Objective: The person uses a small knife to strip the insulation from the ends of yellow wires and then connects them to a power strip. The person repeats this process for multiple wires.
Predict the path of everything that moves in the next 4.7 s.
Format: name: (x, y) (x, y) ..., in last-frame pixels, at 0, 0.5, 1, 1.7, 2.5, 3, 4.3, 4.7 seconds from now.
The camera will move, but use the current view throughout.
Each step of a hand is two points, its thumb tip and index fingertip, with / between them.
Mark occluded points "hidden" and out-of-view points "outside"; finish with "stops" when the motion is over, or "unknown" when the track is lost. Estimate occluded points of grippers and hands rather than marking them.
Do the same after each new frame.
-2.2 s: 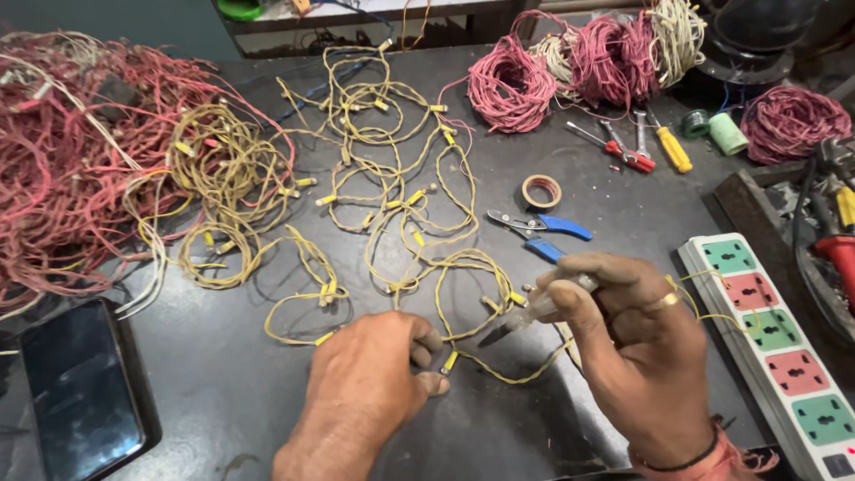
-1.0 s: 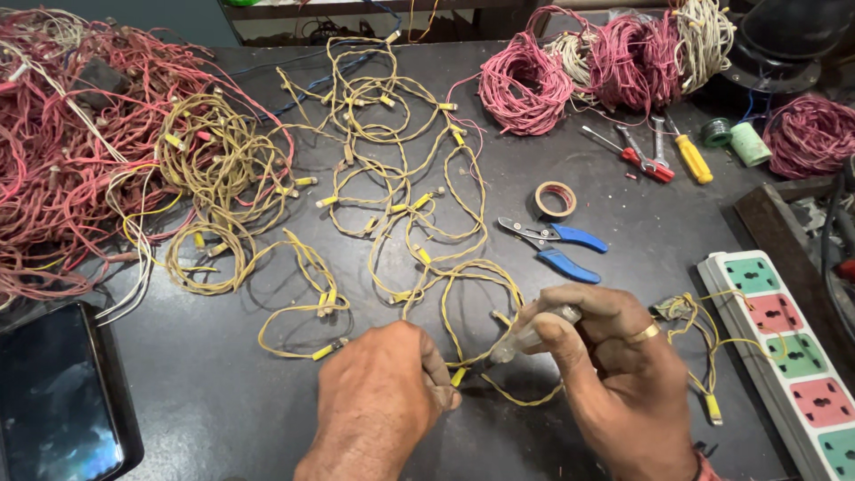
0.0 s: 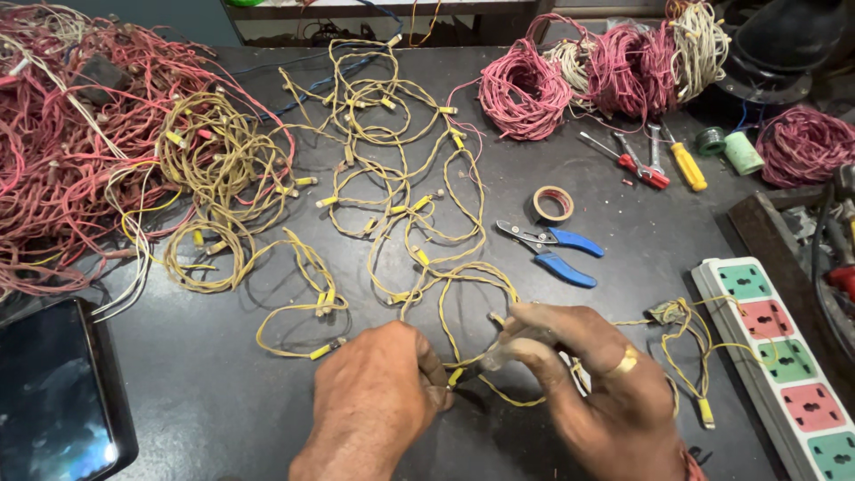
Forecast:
clear-handled tester screwdriver: (505, 353) (446, 270) (455, 265) (495, 262) (509, 297) (539, 248) (522, 249) (538, 242)
yellow string-light wire with bulb sockets: (456, 377) (431, 335) (434, 327) (436, 325) (443, 310) (474, 253) (467, 237) (481, 238)
left hand: (440, 397)/(430, 386) (410, 338)/(401, 335) (424, 342)/(414, 337) (430, 353)/(418, 324) (446, 339)/(418, 290) (454, 249)/(453, 232) (449, 225)/(457, 230) (462, 233)/(464, 234)
right hand: (517, 350)/(525, 305) (479, 257)/(449, 228) (472, 246)/(457, 212) (468, 275)/(463, 268) (491, 312)/(483, 298) (503, 254)/(503, 255) (478, 261)/(479, 257) (492, 249)/(489, 239)

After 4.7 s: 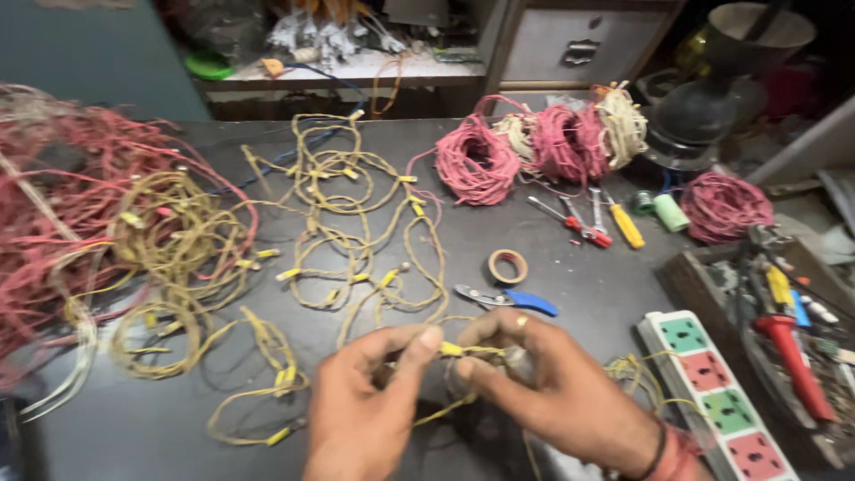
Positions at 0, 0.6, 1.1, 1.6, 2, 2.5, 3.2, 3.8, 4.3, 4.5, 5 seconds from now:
clear-handled tester screwdriver: (516, 361) (521, 353) (527, 354) (521, 357) (524, 356) (525, 354) (546, 340) (555, 342) (550, 337) (552, 332) (557, 330)
yellow string-light wire with bulb sockets: (452, 350) (450, 344) (447, 341) (449, 342) (451, 340) (454, 338) (443, 326) (448, 334) stops
left hand: (430, 343)/(433, 337) (433, 339)/(438, 338) (427, 333)/(426, 330) (432, 334)/(433, 335) (434, 341)/(440, 336) (438, 339)/(440, 333) (429, 332)/(436, 320) (429, 343)/(442, 330) (427, 334)/(439, 326) (426, 332)/(447, 326) (430, 331)/(441, 321)
right hand: (464, 371)/(460, 354) (463, 358)/(461, 347) (465, 363)/(461, 339) (459, 362)/(457, 348) (470, 360)/(465, 338) (467, 355)/(461, 345) (485, 344)/(476, 331) (491, 347)/(478, 332) (488, 344)/(475, 331) (494, 338)/(480, 321) (497, 334)/(485, 317)

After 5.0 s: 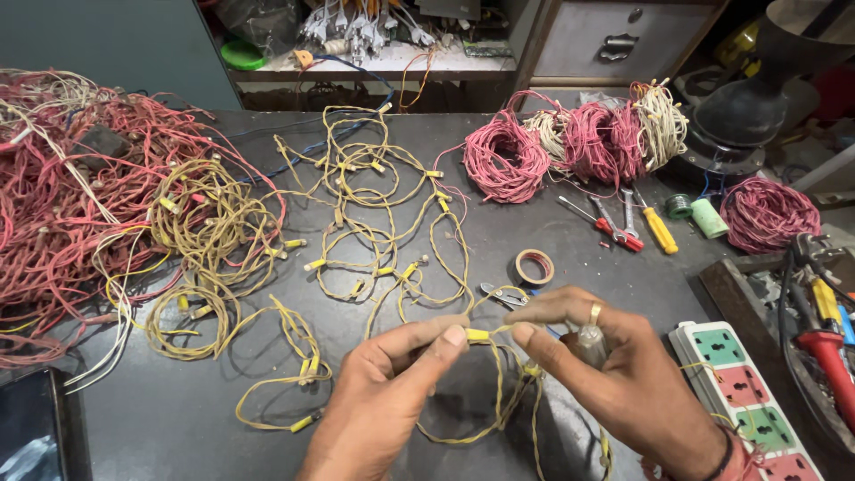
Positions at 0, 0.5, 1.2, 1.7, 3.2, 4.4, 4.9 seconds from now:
clear-handled tester screwdriver: (589, 342) (682, 324) (628, 323) (627, 321) (618, 321) stops
yellow string-light wire with bulb sockets: (477, 334) (489, 347) (506, 356) (508, 355) (514, 364) (514, 360) (510, 358)
left hand: (456, 334)/(466, 324) (470, 349)/(475, 344) (486, 357)/(490, 354) (487, 357)/(493, 354) (495, 366)/(499, 366) (495, 370)/(497, 371) (493, 362)/(497, 362)
right hand: (525, 342)/(513, 323) (803, 263)/(758, 304) (743, 275)/(709, 287) (740, 274)/(705, 286) (710, 275)/(683, 282) (721, 277)/(691, 288) (728, 272)/(697, 286)

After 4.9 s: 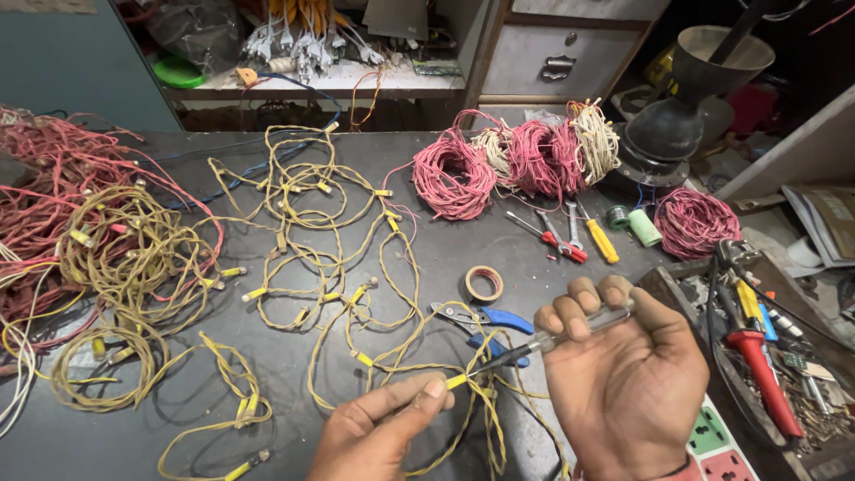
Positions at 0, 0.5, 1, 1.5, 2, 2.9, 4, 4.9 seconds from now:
clear-handled tester screwdriver: (552, 339) (554, 338) (556, 336) (555, 338) (547, 339) (548, 343) (563, 345) (563, 353)
yellow string-light wire with bulb sockets: (456, 381) (457, 379) (457, 382) (461, 387) (461, 392) (466, 395) (477, 393) (479, 395)
left hand: (437, 387)/(443, 385) (438, 389)/(445, 385) (437, 387)/(444, 384) (440, 391)/(447, 389) (442, 394)/(449, 397) (443, 402)/(452, 396) (454, 402)/(461, 391) (456, 404)/(461, 388)
right hand: (646, 289)/(619, 304) (650, 290)/(622, 303) (659, 288)/(625, 305) (646, 287)/(618, 305) (625, 287)/(602, 298) (626, 282)/(607, 299) (673, 292)/(633, 320) (669, 298)/(627, 326)

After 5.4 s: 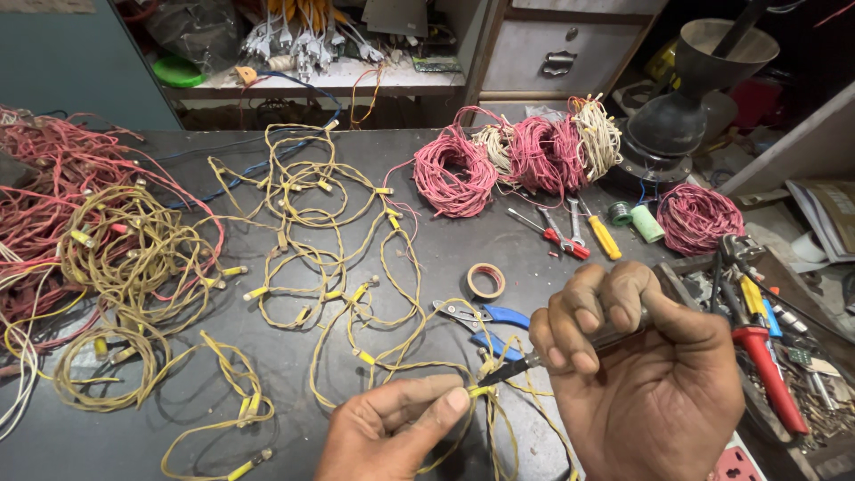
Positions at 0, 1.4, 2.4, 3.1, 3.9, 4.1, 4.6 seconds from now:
clear-handled tester screwdriver: (564, 350) (569, 351) (570, 344) (559, 339) (653, 326) (581, 334) (552, 357)
yellow string-light wire with bulb sockets: (480, 390) (473, 391) (469, 386) (467, 382) (455, 372) stops
left hand: (457, 401)/(461, 383) (453, 397)/(455, 384) (447, 388)/(454, 382) (444, 386)/(449, 378) (432, 379)/(440, 372) (431, 374)/(439, 369) (431, 371)/(438, 367)
right hand: (674, 296)/(630, 325) (680, 300)/(636, 327) (680, 284)/(649, 310) (650, 282)/(628, 300) (714, 267)/(683, 314) (525, 333)/(518, 310) (490, 372)/(493, 358)

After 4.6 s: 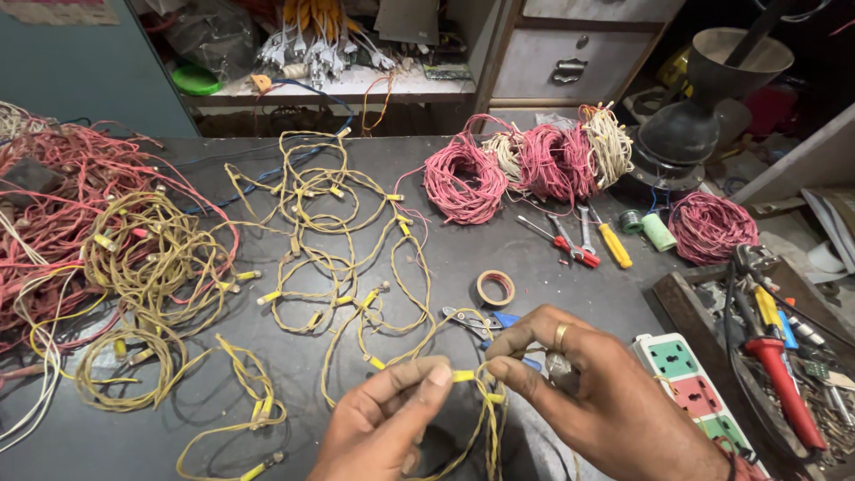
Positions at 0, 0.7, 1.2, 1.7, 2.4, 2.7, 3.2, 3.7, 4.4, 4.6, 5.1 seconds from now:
clear-handled tester screwdriver: (561, 367) (555, 393) (544, 396) (536, 390) (539, 390) (542, 393) (529, 396) (543, 391) (541, 388) (545, 385) (537, 388)
yellow string-light wire with bulb sockets: (464, 375) (456, 383) (450, 386) (460, 384) (456, 378) (459, 379) (459, 379) (466, 384) (459, 374) stops
left hand: (440, 378)/(446, 373) (434, 383)/(441, 368) (433, 384)/(438, 368) (436, 380)/(440, 369) (435, 382)/(436, 360) (441, 381)/(439, 356) (439, 381)/(437, 355) (449, 383)/(443, 356) (442, 377)/(436, 352) (443, 376)/(442, 357) (442, 379)/(433, 349)
right hand: (499, 381)/(502, 367) (486, 405)/(476, 391) (491, 419)/(479, 396) (478, 410)/(490, 395) (471, 400)/(457, 380) (477, 400)/(467, 382) (466, 406)/(454, 377) (476, 407)/(467, 385) (469, 396)/(463, 376) stops

